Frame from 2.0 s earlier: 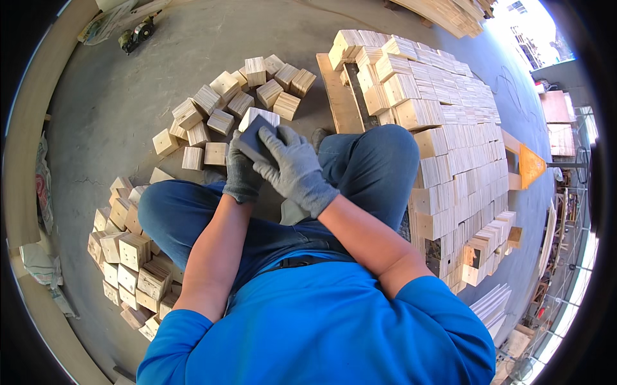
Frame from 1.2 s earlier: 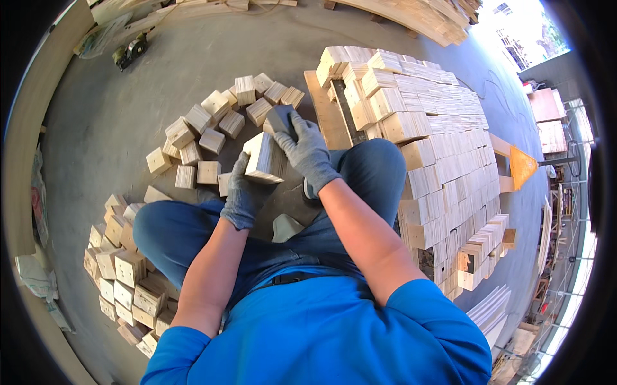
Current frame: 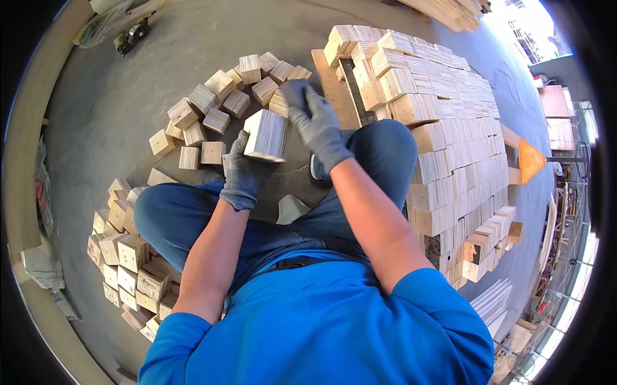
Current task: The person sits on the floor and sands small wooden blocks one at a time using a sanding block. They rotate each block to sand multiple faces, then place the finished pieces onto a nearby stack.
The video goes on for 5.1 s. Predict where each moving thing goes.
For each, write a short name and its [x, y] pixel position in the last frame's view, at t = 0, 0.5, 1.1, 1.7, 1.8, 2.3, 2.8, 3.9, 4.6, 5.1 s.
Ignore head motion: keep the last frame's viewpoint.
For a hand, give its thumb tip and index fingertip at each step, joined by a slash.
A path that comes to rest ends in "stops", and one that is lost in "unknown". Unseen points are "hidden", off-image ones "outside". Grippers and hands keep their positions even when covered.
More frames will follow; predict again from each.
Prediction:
dark gray sanding block: [296, 98] [302, 109] [281, 139] [290, 134] [304, 132] [294, 121] [284, 131] [297, 126] [289, 127] [305, 105]
layered wooden block: [265, 136] [264, 135] [253, 141] [259, 138] [260, 137] [268, 136] [258, 136] [257, 132] [260, 136] [273, 144]
left hand: [238, 131]/[262, 125] [241, 128]/[259, 121] [228, 129]/[243, 126] [249, 132]/[253, 128] [247, 131]/[250, 127] [255, 131]/[258, 125] [247, 132]/[254, 129] [234, 130]/[255, 123] [243, 133]/[264, 129] [253, 140]/[273, 133]
right hand: [286, 114]/[307, 89] [299, 120]/[311, 103] [283, 144]/[287, 127] [291, 135]/[294, 125] [299, 132]/[303, 123] [294, 124]/[298, 117] [284, 133]/[293, 118] [299, 132]/[308, 116] [292, 139]/[303, 118] [304, 108]/[316, 98]

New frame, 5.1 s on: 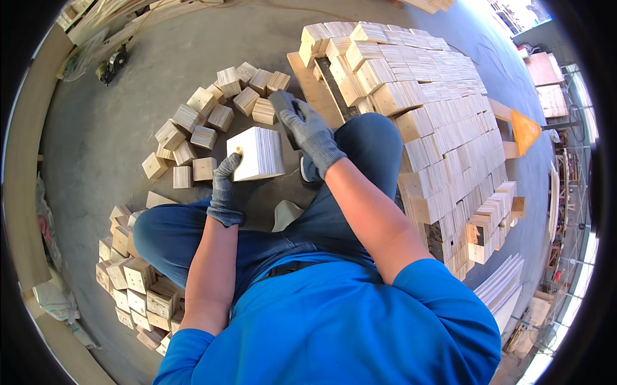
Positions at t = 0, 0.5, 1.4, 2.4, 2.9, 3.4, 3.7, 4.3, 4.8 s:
dark gray sanding block: [283, 111] [274, 121] [279, 141] [274, 145] [274, 146] [267, 135] [278, 144] [278, 142] [277, 137]
layered wooden block: [255, 154] [255, 152] [246, 151] [237, 147] [236, 153] [252, 158] [239, 154] [239, 153] [259, 158]
left hand: [235, 153]/[255, 143] [238, 150]/[257, 145] [233, 163]/[241, 144] [210, 148]/[230, 137] [223, 147]/[229, 144] [240, 151]/[246, 144] [231, 148]/[237, 144] [234, 148]/[236, 141] [257, 157]/[247, 146]
right hand: [282, 115]/[294, 103] [276, 138]/[289, 116] [285, 132]/[278, 137] [276, 139]/[272, 139] [276, 142]/[275, 138] [271, 136]/[274, 132] [279, 140]/[280, 138] stops

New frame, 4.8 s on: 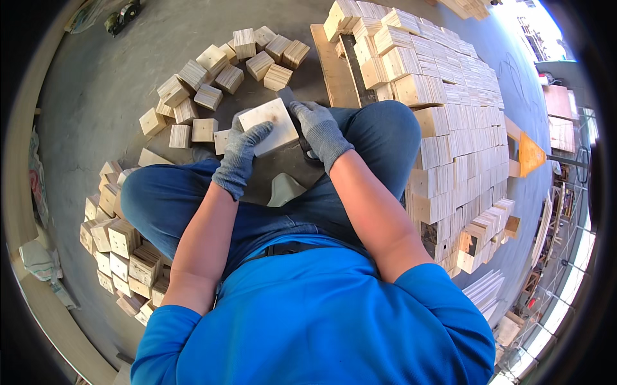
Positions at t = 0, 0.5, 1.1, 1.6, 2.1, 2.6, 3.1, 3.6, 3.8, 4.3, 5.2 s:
dark gray sanding block: [290, 106] [284, 121] [283, 120] [300, 97] [306, 95] [298, 91] [298, 103] [267, 103] [298, 108] [274, 104] [284, 107]
layered wooden block: [268, 126] [248, 117] [248, 117] [253, 121] [269, 135] [271, 131] [242, 109] [257, 122] [264, 119] [264, 124] [268, 128]
left hand: [267, 124]/[257, 111] [249, 115]/[243, 106] [246, 117]/[247, 110] [239, 117]/[250, 110] [262, 140]/[259, 104] [272, 138]/[252, 99] [252, 117]/[216, 86] [274, 142]/[239, 93] [271, 140]/[234, 90] [278, 146]/[244, 92] [280, 151]/[245, 93]
right hand: [293, 105]/[291, 108] [289, 113]/[290, 117] [286, 115]/[287, 114] [302, 99]/[306, 93] [306, 93]/[311, 91] [303, 91]/[299, 88] [299, 104]/[301, 99] [273, 112]/[281, 91] [297, 106]/[304, 98] [278, 112]/[286, 97] [283, 113]/[291, 100]

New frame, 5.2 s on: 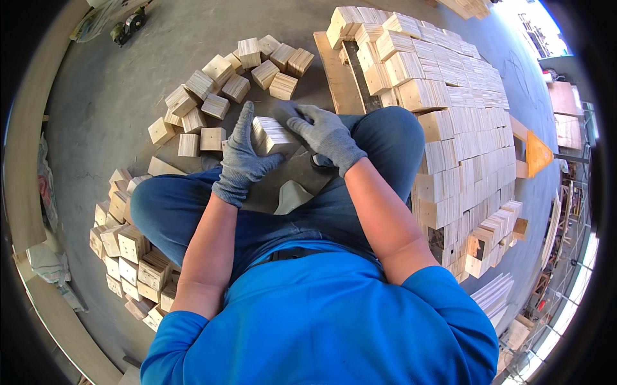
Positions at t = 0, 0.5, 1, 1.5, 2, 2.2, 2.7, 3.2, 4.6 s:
dark gray sanding block: [287, 116] [278, 117] [303, 116] [301, 133] [302, 147] [301, 150] [293, 136] [431, 85] [448, 174]
layered wooden block: [273, 138] [270, 137] [258, 130] [266, 131] [271, 131] [274, 131] [268, 130] [249, 116] [261, 116]
left hand: [285, 160]/[249, 104] [282, 156]/[244, 102] [267, 141]/[231, 105] [248, 124]/[239, 109] [253, 126]/[256, 119] [256, 124]/[261, 115] [260, 128]/[267, 116] [216, 117]/[236, 114] [222, 107]/[242, 109]
right hand: [287, 122]/[294, 109] [285, 125]/[293, 110] [310, 110]/[307, 113] [303, 119]/[298, 127] [300, 117]/[293, 123] [298, 118]/[290, 122] [300, 117]/[290, 122] [426, 92]/[427, 86] [438, 183]/[460, 174]

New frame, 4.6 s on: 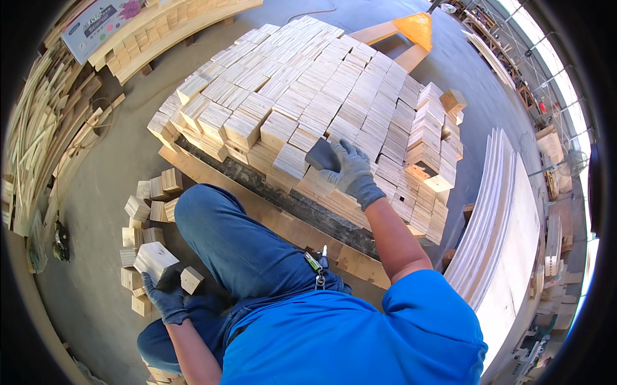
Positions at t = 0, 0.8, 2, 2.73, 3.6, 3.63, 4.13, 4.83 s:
layered wooden block: [157, 264] [195, 175] [414, 85] [415, 97] stops
left hand: [142, 272]/[156, 259] [179, 207]/[158, 172] [167, 259]/[161, 256] [194, 265]/[183, 259] [193, 277]/[176, 269] [191, 277]/[174, 269] [144, 277]/[122, 267] [142, 263]/[120, 258]
right hand: [323, 171]/[336, 141] [190, 219]/[222, 137] [415, 97]/[420, 73] [414, 88]/[417, 79] [243, 104]/[243, 80] [231, 110]/[230, 86] [174, 191]/[168, 171] [177, 200]/[169, 180]

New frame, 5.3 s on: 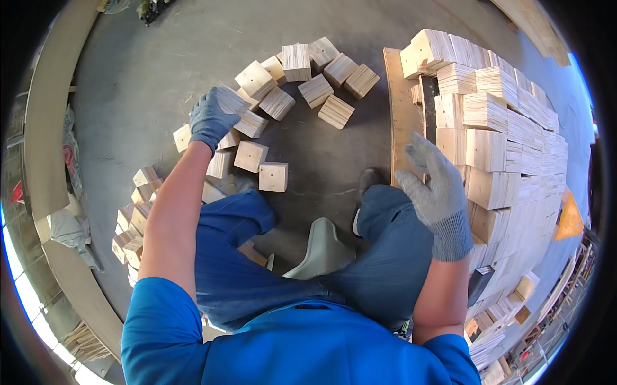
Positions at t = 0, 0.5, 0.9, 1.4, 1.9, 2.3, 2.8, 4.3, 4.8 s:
dark gray sanding block: [479, 285] [479, 285] [479, 285] [479, 285] [479, 285] [480, 278] [481, 269] [302, 226] [282, 247]
layered wooden block: [229, 102] [278, 185] [317, 235] [296, 248] [304, 234] [295, 217] [291, 214] [281, 236] [267, 200]
left hand: [235, 118]/[216, 92] [262, 188]/[258, 138] [301, 247]/[286, 181] [255, 225]/[289, 203] [266, 199]/[303, 189] [261, 196]/[289, 180] [263, 194]/[287, 179] [265, 218]/[302, 194] [259, 195]/[293, 179]
right hand: [398, 172]/[413, 136] [394, 178]/[407, 147] [361, 203]/[330, 193] [294, 245]/[313, 200] [284, 250]/[320, 202] [494, 250]/[530, 244] [469, 270]/[495, 264] [303, 246]/[339, 204] [288, 267]/[300, 239]

